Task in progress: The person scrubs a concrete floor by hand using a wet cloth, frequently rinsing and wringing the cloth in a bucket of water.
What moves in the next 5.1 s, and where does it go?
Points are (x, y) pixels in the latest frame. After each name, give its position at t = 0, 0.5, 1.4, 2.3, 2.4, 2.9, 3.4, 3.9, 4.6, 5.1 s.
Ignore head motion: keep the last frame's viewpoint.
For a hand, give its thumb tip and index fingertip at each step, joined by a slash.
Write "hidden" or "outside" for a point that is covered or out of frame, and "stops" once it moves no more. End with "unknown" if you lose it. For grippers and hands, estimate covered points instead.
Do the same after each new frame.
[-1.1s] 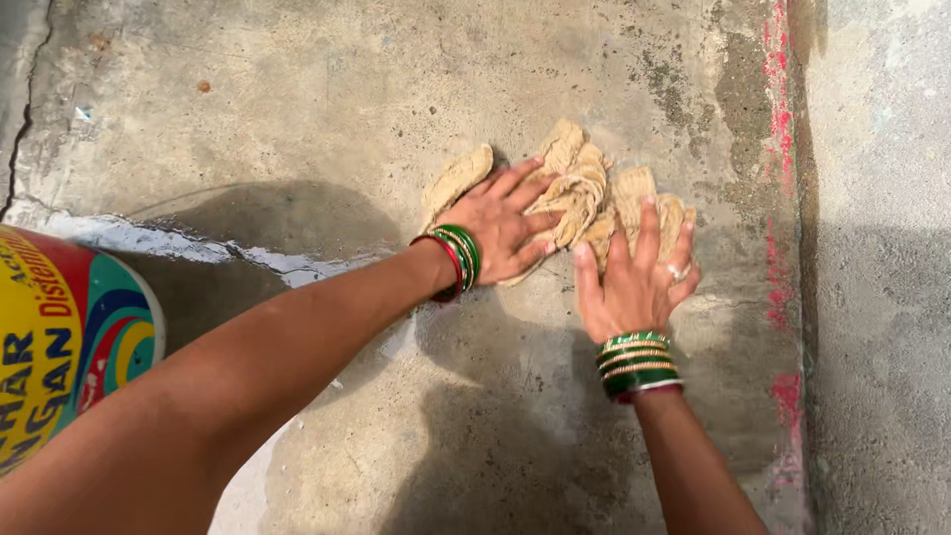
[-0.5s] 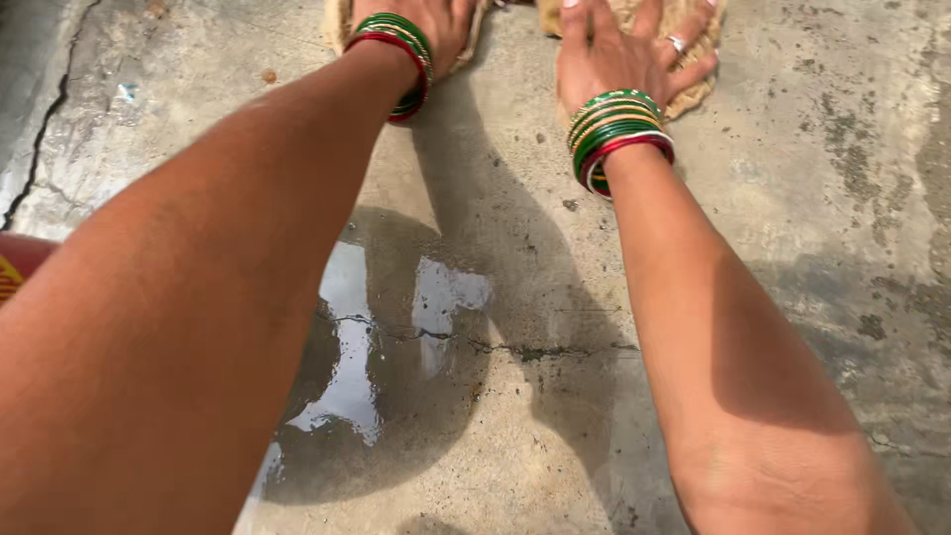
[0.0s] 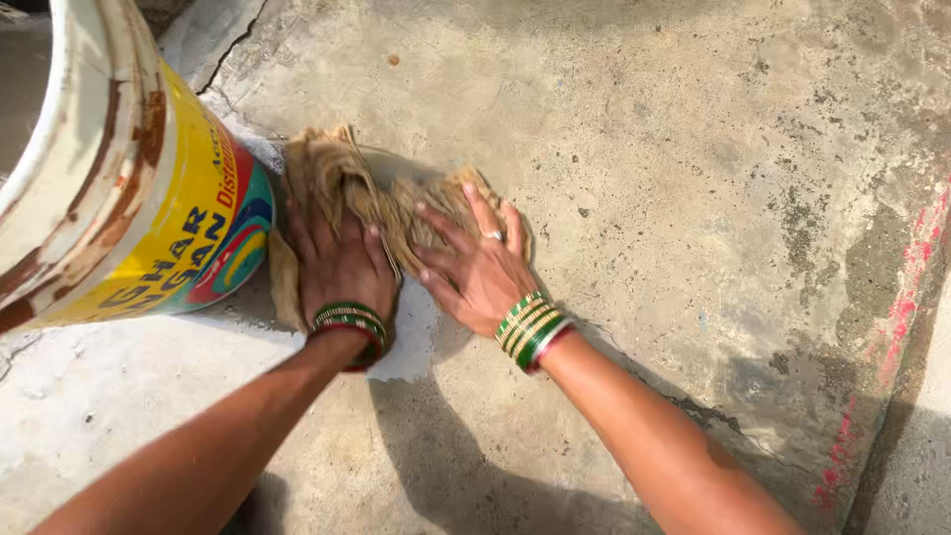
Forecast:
beige wet cloth: (386, 208) (628, 210) (741, 427) (708, 424) (729, 420) outside (599, 463) (315, 441) outside outside
left hand: (372, 231)/(348, 214) (627, 249)/(600, 231) (691, 447)/(723, 420) (661, 449)/(673, 408) (674, 447)/(690, 404) outside (546, 474)/(575, 432) (318, 511)/(305, 453) outside (14, 423)/(57, 356)
right hand: (429, 280)/(421, 256) (640, 249)/(641, 258) (744, 514)/(797, 472) (665, 492)/(692, 479) (715, 475)/(763, 450) outside (576, 468)/(643, 487) (305, 509)/(341, 436) outside outside

